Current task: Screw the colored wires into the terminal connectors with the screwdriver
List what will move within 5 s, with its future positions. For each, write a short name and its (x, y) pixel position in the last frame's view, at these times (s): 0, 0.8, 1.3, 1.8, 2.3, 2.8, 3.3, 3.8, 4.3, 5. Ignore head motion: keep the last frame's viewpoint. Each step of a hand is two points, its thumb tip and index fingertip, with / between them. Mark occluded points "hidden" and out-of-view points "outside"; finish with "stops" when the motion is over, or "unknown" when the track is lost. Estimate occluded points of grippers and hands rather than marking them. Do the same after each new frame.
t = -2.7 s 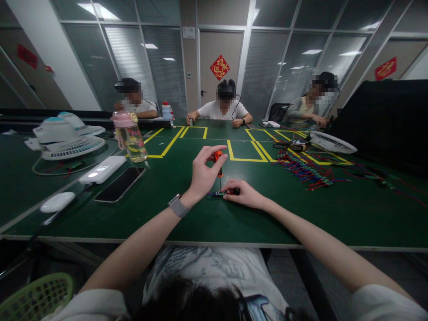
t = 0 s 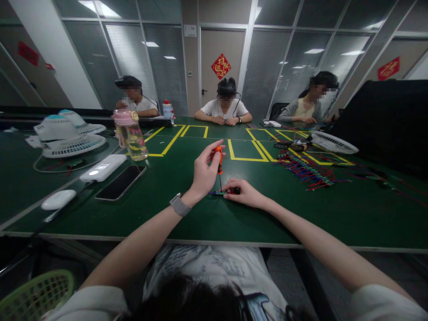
orange and black screwdriver: (219, 166) (221, 165) (221, 165) (221, 165) (217, 166) (221, 165) (222, 165) (220, 165) (218, 164) (203, 164)
left hand: (220, 153)/(224, 141) (225, 155)/(228, 146) (223, 155)/(228, 142) (221, 153)/(229, 144) (223, 154)/(226, 144) (227, 156)/(227, 144) (225, 155)/(227, 143) (221, 154)/(225, 142) (222, 155)/(220, 144) (219, 163)/(219, 162)

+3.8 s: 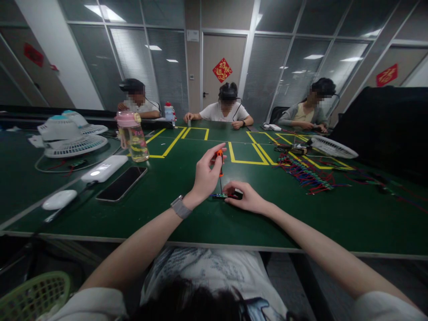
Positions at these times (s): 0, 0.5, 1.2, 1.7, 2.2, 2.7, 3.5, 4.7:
orange and black screwdriver: (221, 168) (219, 166) (204, 166) (209, 187) (211, 188) (210, 187) (199, 161) (208, 173)
terminal connector with red and blue wires: (221, 197) (220, 196) (218, 196) (221, 197) (223, 196) (223, 193) (219, 194) (305, 203)
left hand: (222, 157)/(226, 145) (223, 157)/(221, 147) (220, 166)/(220, 164) (218, 200)/(219, 196) (220, 200)/(219, 194) (219, 200)/(220, 192) (215, 159)/(215, 161) (226, 174)/(222, 174)
right hand: (226, 200)/(224, 196) (226, 198)/(223, 200) (225, 198)/(221, 197) (224, 197)/(223, 200) (226, 197)/(223, 201) (230, 192)/(229, 195) (225, 194)/(227, 197) (313, 207)/(314, 207)

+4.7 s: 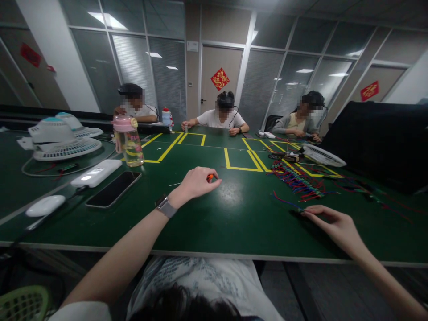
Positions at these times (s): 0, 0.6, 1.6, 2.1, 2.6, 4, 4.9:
terminal connector with red and blue wires: (298, 210) (296, 212) (336, 217) (337, 216) (321, 202) (321, 199) hidden
right hand: (305, 215)/(306, 214) (303, 217)/(305, 217) (342, 224)/(343, 222) (340, 222)/(338, 220) (331, 213)/(325, 202) (328, 209)/(326, 197) (281, 168)/(275, 166)

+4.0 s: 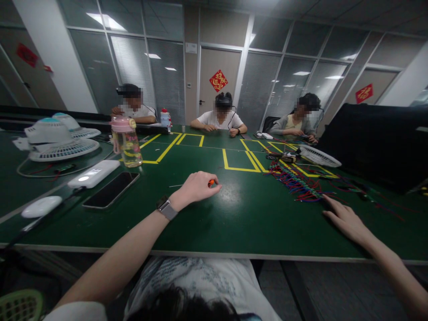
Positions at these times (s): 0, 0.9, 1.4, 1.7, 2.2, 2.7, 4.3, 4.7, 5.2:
right hand: (324, 209)/(322, 197) (278, 168)/(272, 166) (274, 172)/(269, 170) (272, 171)/(266, 171) (263, 170)/(261, 171) (266, 171)/(262, 169) (264, 168)/(263, 169) (267, 164)/(267, 166) (267, 166)/(268, 167)

